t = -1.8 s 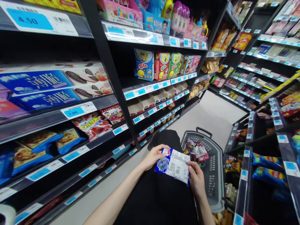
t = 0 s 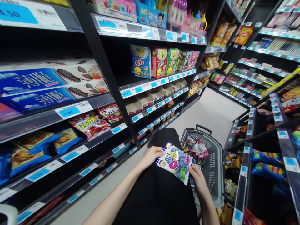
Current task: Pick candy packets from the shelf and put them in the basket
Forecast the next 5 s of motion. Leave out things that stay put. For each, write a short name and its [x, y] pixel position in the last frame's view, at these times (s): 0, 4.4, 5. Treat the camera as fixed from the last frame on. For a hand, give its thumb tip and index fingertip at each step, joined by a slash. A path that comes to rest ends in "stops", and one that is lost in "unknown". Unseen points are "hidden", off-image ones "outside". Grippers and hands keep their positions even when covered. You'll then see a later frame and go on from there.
blue blueberry gummy packet: [174, 162] [198, 166] [198, 166]
left hand: [167, 153]/[163, 158] [160, 158]/[161, 159] [163, 170]/[167, 152]
right hand: [189, 165]/[184, 166] [185, 167]/[184, 161] [181, 172]/[182, 161]

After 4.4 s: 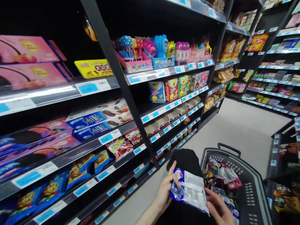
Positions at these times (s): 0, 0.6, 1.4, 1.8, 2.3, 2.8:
blue blueberry gummy packet: [189, 190] [188, 196] [189, 193] [188, 195] [190, 195] [196, 196]
left hand: [178, 185]/[178, 187] [182, 201]/[185, 178] [185, 188]/[183, 188] [181, 188]/[181, 188] [178, 191]/[179, 189] [182, 186]/[179, 194]
right hand: [208, 201]/[207, 191] [203, 207]/[203, 192] [203, 195]/[203, 199] [205, 198]/[204, 196] [209, 199]/[205, 196] [214, 207]/[215, 215]

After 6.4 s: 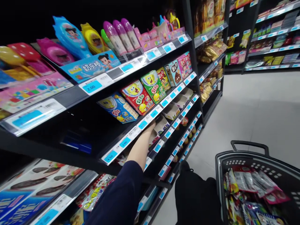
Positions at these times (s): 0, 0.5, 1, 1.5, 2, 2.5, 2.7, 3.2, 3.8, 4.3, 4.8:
blue blueberry gummy packet: hidden [160, 131] outside hidden hidden hidden hidden hidden hidden hidden hidden
left hand: [158, 116]/[155, 114] [155, 132]/[156, 131] outside unknown

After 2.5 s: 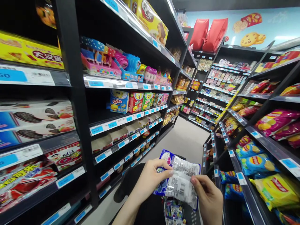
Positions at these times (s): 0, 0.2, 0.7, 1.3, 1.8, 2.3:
blue blueberry gummy packet: [178, 178] [178, 180] [182, 172] [184, 169] [182, 172] [181, 171]
left hand: [173, 171]/[172, 174] [172, 170]/[171, 168] [162, 170]/[173, 157] [173, 157]/[178, 162] [173, 160]/[173, 169] [177, 169]/[177, 170]
right hand: [192, 179]/[190, 181] [195, 179]/[195, 178] [201, 181]/[199, 174] [200, 173]/[197, 173] [186, 174]/[183, 167] [187, 173]/[184, 170]

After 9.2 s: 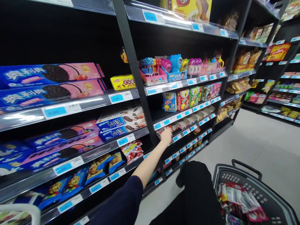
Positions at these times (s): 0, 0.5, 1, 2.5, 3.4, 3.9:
red lychee gummy packet: [163, 131] [164, 131] [215, 196] [215, 222] outside [215, 223]
left hand: [172, 133]/[170, 129] [173, 132]/[171, 128] [198, 185]/[196, 185] [206, 209]/[203, 210] [208, 212]/[204, 215] [200, 205]/[205, 202]

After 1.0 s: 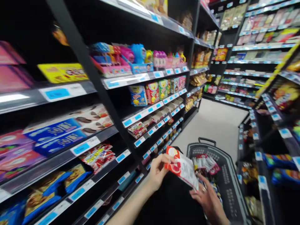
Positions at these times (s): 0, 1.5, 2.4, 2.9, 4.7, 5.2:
red lychee gummy packet: [182, 167] [185, 188] [188, 190] [185, 188] [179, 185] [179, 185]
left hand: [169, 165]/[168, 166] [179, 182]/[177, 184] [180, 183]/[178, 187] [174, 181]/[178, 177] [142, 127]/[139, 125] [144, 131]/[144, 127]

